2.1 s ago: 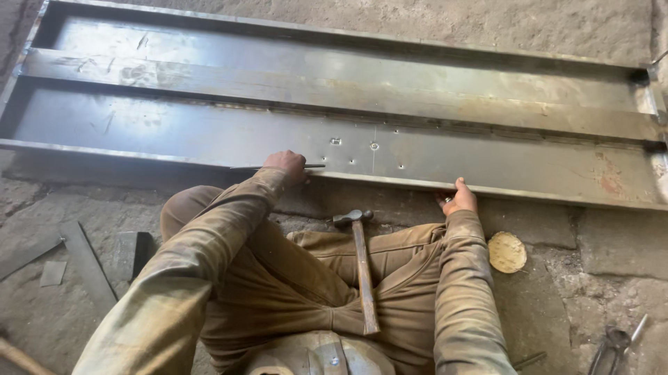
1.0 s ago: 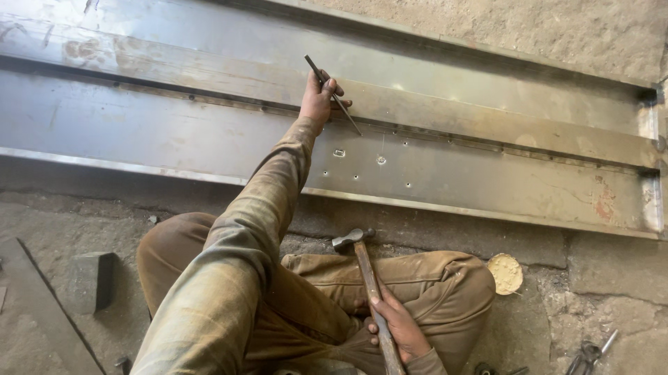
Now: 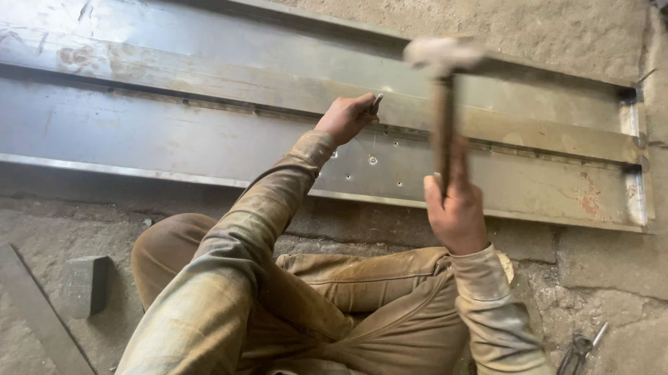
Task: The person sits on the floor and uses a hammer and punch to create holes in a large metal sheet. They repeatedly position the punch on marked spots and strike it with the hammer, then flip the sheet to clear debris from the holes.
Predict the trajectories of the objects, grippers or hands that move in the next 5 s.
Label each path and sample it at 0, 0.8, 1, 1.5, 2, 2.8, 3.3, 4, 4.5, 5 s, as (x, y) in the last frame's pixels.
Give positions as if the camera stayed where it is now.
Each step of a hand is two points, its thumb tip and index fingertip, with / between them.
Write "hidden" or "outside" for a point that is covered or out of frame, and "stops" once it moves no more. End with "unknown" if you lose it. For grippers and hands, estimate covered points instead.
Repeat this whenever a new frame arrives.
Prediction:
large ribbed metal sheet panel: (313, 97) (313, 97) (313, 97) (325, 94) (353, 109) (347, 102) stops
ball-peen hammer with wooden handle: (444, 135) (371, 277) (348, 301) (348, 301) (348, 301) (348, 301) (359, 289) (413, 264) (473, 136) (423, 166)
long thin metal punch: (371, 108) (344, 89) (318, 96) (213, 186) (271, 193) (324, 94) (321, 97) (341, 94) (378, 111) (369, 116)
left hand: (375, 118)/(369, 109) (353, 88)/(354, 87) (327, 108)/(317, 105) (263, 194)/(250, 182) (301, 210)/(290, 202) (321, 88)/(318, 83) (320, 85)/(317, 83) (345, 90)/(342, 84) (381, 119)/(376, 114) (377, 122)/(370, 117)
right hand: (431, 179)/(469, 132) (376, 282)/(374, 259) (409, 237)/(397, 236) (458, 190)/(449, 184) (470, 198)/(459, 201) (415, 246)/(416, 227) (355, 296)/(367, 272) (398, 285)/(412, 251) (435, 181)/(467, 131) (420, 196)/(440, 148)

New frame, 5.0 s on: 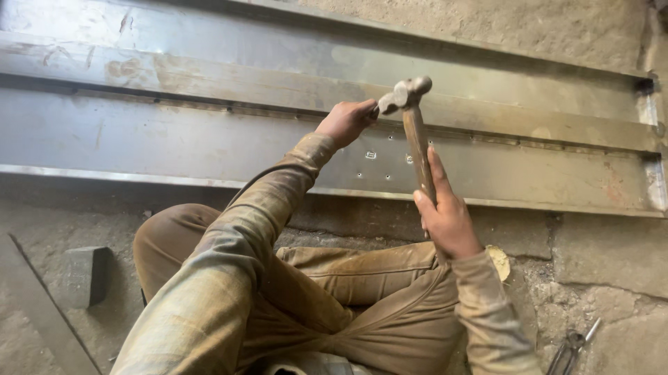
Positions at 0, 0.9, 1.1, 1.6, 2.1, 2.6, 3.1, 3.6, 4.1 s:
large ribbed metal sheet panel: (347, 97) (348, 86) (365, 33) (332, 78) (332, 78) (336, 74) stops
ball-peen hammer with wooden handle: (422, 167) (357, 305) (357, 305) (357, 305) (357, 305) (357, 305) (355, 273) (389, 262) (515, 153)
long thin metal punch: (368, 112) (296, 173) (305, 108) (282, 160) (274, 161) (316, 95) (316, 100) (322, 91) (382, 105)
left hand: (376, 119)/(369, 114) (326, 191)/(315, 169) (331, 139)/(310, 116) (303, 179)/(294, 159) (299, 178)/(290, 160) (317, 90)/(311, 81) (310, 86)/(309, 88) (329, 82)/(323, 79) (387, 111)/(380, 107)
right hand: (417, 196)/(439, 149) (431, 194)/(421, 193) (463, 180)/(461, 173) (411, 192)/(404, 187) (409, 193)/(404, 188) (356, 265)/(359, 244) (358, 286)/(360, 261) (383, 293)/(394, 256) (454, 187)/(503, 153)

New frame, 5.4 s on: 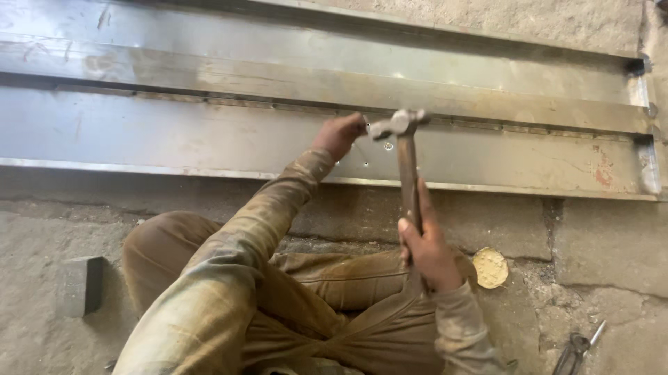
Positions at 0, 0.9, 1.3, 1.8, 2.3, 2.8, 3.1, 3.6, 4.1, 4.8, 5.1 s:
large ribbed metal sheet panel: (326, 89) (330, 61) (324, 83) (324, 77) stops
ball-peen hammer with wooden handle: (409, 187) (365, 272) (362, 274) (364, 270) (365, 265) (367, 265) (385, 253) (424, 131) (432, 116) (411, 160) (359, 274)
long thin metal punch: (355, 129) (285, 140) (286, 164) (309, 95) (307, 107) (309, 104) (360, 97) (364, 105) (360, 105) (359, 109) (332, 88)
left hand: (366, 126)/(364, 122) (320, 158)/(297, 131) (313, 176)/(305, 153) (313, 98)/(308, 91) (306, 101)/(306, 102) (309, 97)/(307, 98) (366, 109)/(357, 103) (374, 116)/(366, 111) (371, 117)/(362, 111) (366, 120)/(357, 114) (341, 104)/(329, 104)
right hand: (402, 225)/(421, 182) (363, 284)/(366, 260) (361, 280)/(364, 255) (362, 274)/(368, 252) (363, 270)/(369, 249) (365, 271)/(371, 249) (377, 265)/(393, 230) (421, 163)/(442, 109) (430, 161)/(453, 106) (404, 193)/(420, 149) (359, 282)/(365, 254)

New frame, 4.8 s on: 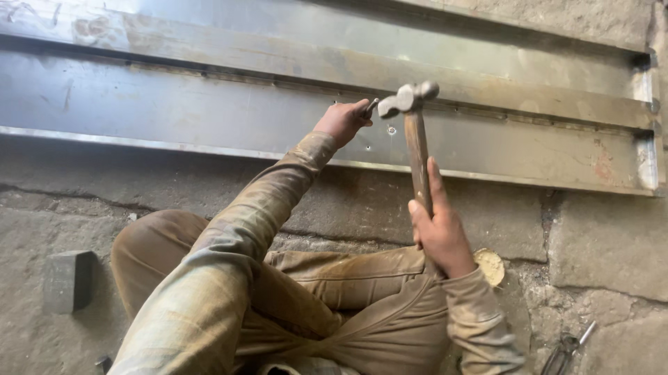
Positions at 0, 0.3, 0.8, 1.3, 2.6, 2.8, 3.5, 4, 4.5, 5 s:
large ribbed metal sheet panel: (327, 67) (327, 67) (340, 62) (322, 101) (326, 69) stops
ball-peen hammer with wooden handle: (420, 172) (356, 282) (350, 301) (349, 309) (354, 294) (354, 294) (348, 296) (377, 272) (440, 175) (409, 180)
long thin metal punch: (365, 111) (337, 86) (298, 144) (296, 186) (298, 223) stops
short thick metal punch: hidden hidden hidden hidden (432, 251) (345, 131) (324, 159) (347, 115) (354, 119) (348, 110)
left hand: (370, 121)/(361, 113) (345, 102)/(332, 101) (334, 149)/(311, 146) (318, 186)/(306, 179) (406, 254)/(430, 241) (365, 150)/(361, 138) (331, 173)/(325, 162) (350, 118)/(350, 107) (358, 121)/(358, 111) (351, 110)/(352, 100)
right hand: (410, 207)/(430, 161) (355, 290)/(361, 260) (356, 290)/(350, 270) (348, 294)/(342, 271) (431, 305)/(447, 286) (365, 327)/(381, 284) (343, 312)/(354, 268) (369, 298)/(377, 261) (409, 218)/(448, 183) (394, 208)/(421, 178)

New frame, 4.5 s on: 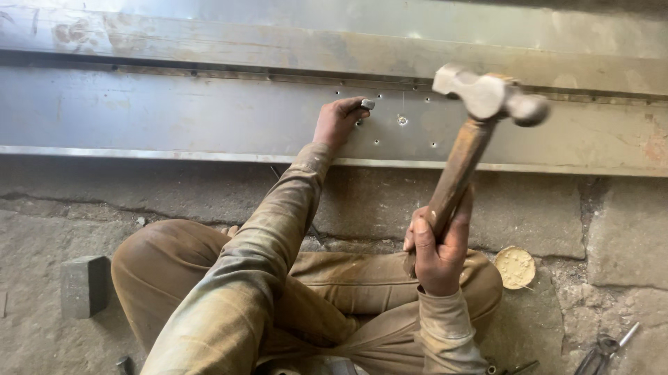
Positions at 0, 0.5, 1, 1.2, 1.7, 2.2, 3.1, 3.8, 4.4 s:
large ribbed metal sheet panel: (332, 54) (332, 54) (337, 64) (327, 53) (292, 69) (290, 52) (290, 52) (313, 54) (325, 157)
ball-peen hammer with wooden handle: (455, 175) (424, 176) (431, 248) (440, 253) (415, 266) (413, 248) (418, 186) (373, 331) (396, 338)
short thick metal punch: (363, 109) (355, 101) hidden hidden hidden (355, 96) (367, 119) hidden hidden
left hand: (367, 112)/(367, 100) (359, 101)/(359, 89) (368, 185)/(350, 163) (358, 178)/(335, 152) (322, 190)/(307, 164) (357, 109)/(356, 97) (368, 117)/(370, 106) (368, 168)/(345, 159) (463, 184)/(380, 193)
right hand: (420, 223)/(464, 185) (407, 207)/(437, 174) (414, 262)/(445, 236) (420, 268)/(452, 242) (405, 274)/(427, 244) (398, 274)/(415, 241) (403, 208)/(432, 171) (375, 333)/(377, 296) (385, 339)/(391, 293)

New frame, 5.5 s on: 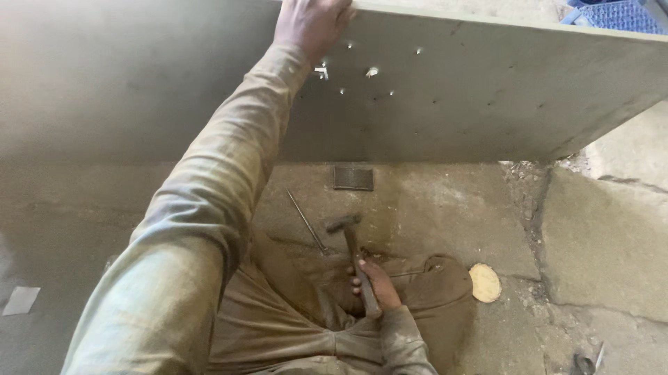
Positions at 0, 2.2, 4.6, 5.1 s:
large ribbed metal sheet panel: (308, 109) (288, 117) (284, 126) hidden
ball-peen hammer with wooden handle: (358, 264) (347, 255) stops
left hand: (352, 14)/(343, 7) (353, 156)/(357, 155) (342, 101)/(339, 100) (388, 89)/(370, 86)
right hand: (362, 264)/(354, 264) (384, 21)/(390, 27) (371, 30)/(379, 34) unknown

